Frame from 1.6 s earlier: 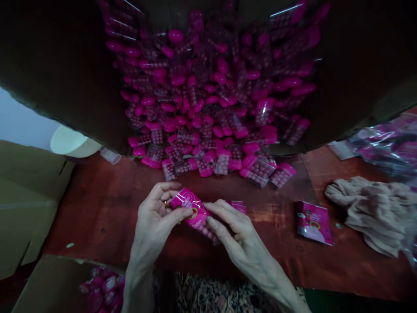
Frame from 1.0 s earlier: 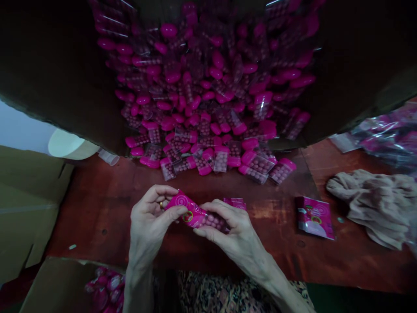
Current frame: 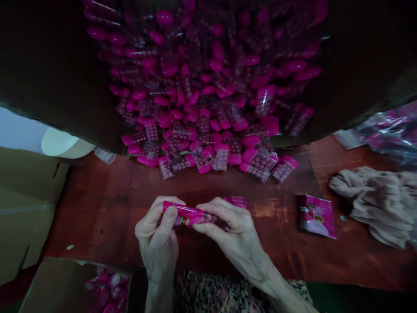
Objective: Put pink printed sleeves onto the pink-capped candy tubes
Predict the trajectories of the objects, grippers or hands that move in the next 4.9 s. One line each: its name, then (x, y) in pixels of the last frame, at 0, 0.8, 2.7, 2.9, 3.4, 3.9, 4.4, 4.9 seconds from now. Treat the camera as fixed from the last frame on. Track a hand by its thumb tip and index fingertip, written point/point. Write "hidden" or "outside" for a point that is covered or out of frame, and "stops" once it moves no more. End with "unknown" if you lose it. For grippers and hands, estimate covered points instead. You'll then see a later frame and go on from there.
pink-capped candy tube: (212, 219) (211, 211) (207, 207) (211, 208) (203, 212) (194, 209) (206, 203) (205, 204)
pink printed sleeve: (183, 214) (191, 207) (198, 189) (201, 192) (185, 194) (175, 195) (189, 186) (191, 187)
left hand: (174, 205)/(183, 210) (185, 191)/(186, 205) (199, 202)/(205, 200) (198, 209)/(197, 206) (189, 196)/(191, 200) (174, 190)/(182, 197) (196, 194)/(198, 195) (192, 202)/(185, 201)
right hand: (195, 224)/(193, 212) (202, 214)/(194, 206) (209, 223)/(208, 202) (210, 219)/(212, 197) (198, 217)/(196, 215) (197, 223)/(196, 200) (204, 214)/(203, 206) (204, 209)/(201, 213)

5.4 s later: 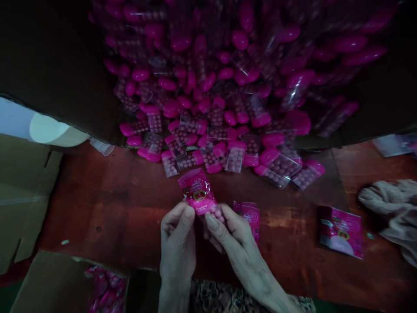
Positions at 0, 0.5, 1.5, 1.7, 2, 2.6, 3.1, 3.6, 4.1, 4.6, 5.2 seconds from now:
pink-capped candy tube: (211, 211) (212, 210) (207, 212) (213, 207) (219, 203) (228, 200) stops
pink printed sleeve: (197, 191) (198, 193) (180, 195) (180, 194) (181, 194) (197, 223) (193, 246) (195, 247) (185, 241) (191, 243) (192, 237)
left hand: (195, 207)/(198, 213) (191, 199)/(196, 203) (187, 184)/(186, 195) (183, 183)/(180, 188) (183, 184)/(187, 189) (192, 214)/(198, 218) (188, 235)/(195, 240) (189, 232)/(195, 236) (180, 227)/(182, 229) (187, 229)/(190, 230) (191, 226)/(190, 231)
right hand: (210, 216)/(205, 228) (212, 218)/(204, 205) (213, 221)/(205, 201) (215, 214)/(208, 208) (223, 204)/(215, 208) (209, 235)/(212, 237) (208, 259)/(203, 261) (212, 260)/(201, 250) (222, 250)/(218, 229) (217, 247)/(210, 233) (249, 236)/(226, 214)

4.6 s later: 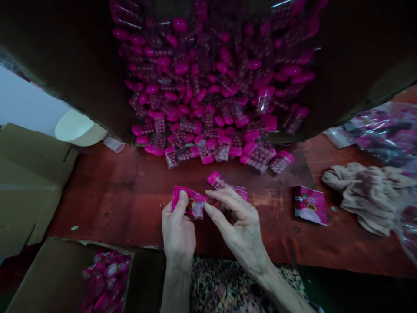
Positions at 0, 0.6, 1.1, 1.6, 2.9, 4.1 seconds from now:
pink-capped candy tube: (219, 183) (219, 183) (219, 183) (219, 183) (208, 200) (221, 192)
pink printed sleeve: (190, 202) (190, 201) (191, 201) (193, 200) (177, 181) (195, 188)
left hand: (186, 191)/(188, 195) (189, 191)/(189, 199) (190, 189)/(189, 194) (191, 188)/(190, 195) (173, 170)/(177, 174) (187, 178)/(198, 178)
right hand: (209, 205)/(204, 194) (233, 198)/(216, 183) (196, 223)/(191, 212) (203, 213)/(203, 225) (215, 199)/(211, 196) (230, 196)/(225, 183)

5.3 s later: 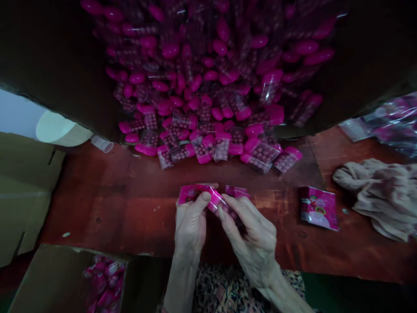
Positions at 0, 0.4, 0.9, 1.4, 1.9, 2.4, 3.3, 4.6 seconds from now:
pink-capped candy tube: (220, 206) (224, 206) (224, 204) (226, 206) (232, 205) (224, 205) (227, 205) (211, 208)
pink printed sleeve: (196, 194) (207, 189) (198, 192) (202, 190) (209, 190) (203, 185) (212, 180) (192, 193)
left hand: (209, 189)/(206, 185) (215, 194)/(217, 197) (209, 191)/(213, 185) (215, 198)/(224, 196) (224, 197)/(234, 195) (212, 192)/(224, 195) (205, 190)/(229, 188) (196, 188)/(210, 191)
right hand: (223, 210)/(219, 198) (227, 215)/(224, 198) (227, 207)/(223, 196) (228, 212)/(221, 201) (235, 214)/(232, 202) (220, 213)/(214, 206) (229, 207)/(226, 224) (211, 219)/(206, 209)

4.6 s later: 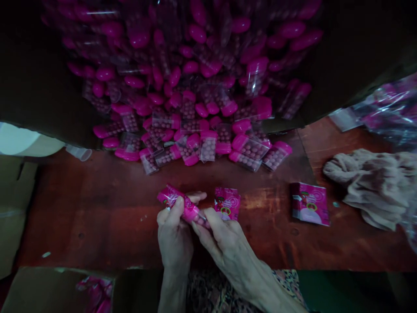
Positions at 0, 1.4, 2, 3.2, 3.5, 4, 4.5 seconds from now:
pink-capped candy tube: (197, 217) (214, 215) (221, 209) (221, 212) (270, 201) (264, 194) (264, 195)
pink printed sleeve: (177, 202) (189, 207) (168, 201) (189, 185) (177, 176) (172, 177) (170, 181)
left hand: (180, 196)/(196, 198) (193, 197)/(199, 210) (176, 186)/(181, 194) (199, 176)/(196, 179) (194, 181)/(181, 169) (188, 184)/(170, 163) (157, 186)/(155, 180)
right hand: (199, 228)/(194, 216) (203, 215)/(200, 216) (214, 208)/(211, 205) (223, 210)/(215, 201) (277, 199)/(266, 192) (252, 202)/(262, 184) (232, 209)/(227, 209)

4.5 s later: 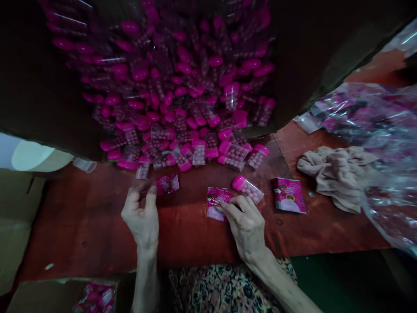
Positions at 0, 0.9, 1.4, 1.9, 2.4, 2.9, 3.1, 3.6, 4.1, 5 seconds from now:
pink-capped candy tube: (248, 189) (248, 189) (248, 189) (248, 189) (243, 189) (229, 199) (225, 202) (229, 196) (232, 199) (224, 201)
pink printed sleeve: (218, 203) (216, 202) (211, 199) (201, 205) (189, 195) (196, 191) (198, 190) (205, 181) (211, 180) (207, 181)
left hand: (157, 187)/(155, 183) (215, 203)/(213, 199) (211, 200)/(205, 198) (197, 198)/(194, 198) (183, 187)/(182, 192) (189, 184)/(191, 185) (192, 182)/(194, 185) (215, 186)/(210, 186) (220, 188)/(217, 184) (216, 189)/(220, 183)
right hand: (223, 204)/(219, 206) (219, 210)/(218, 221) (218, 208)/(220, 224) (215, 205)/(215, 220) (242, 191)/(245, 181) (223, 204)/(230, 190) (220, 208)/(227, 193) (222, 201)/(229, 188) (225, 204)/(232, 190) (218, 206)/(215, 210)

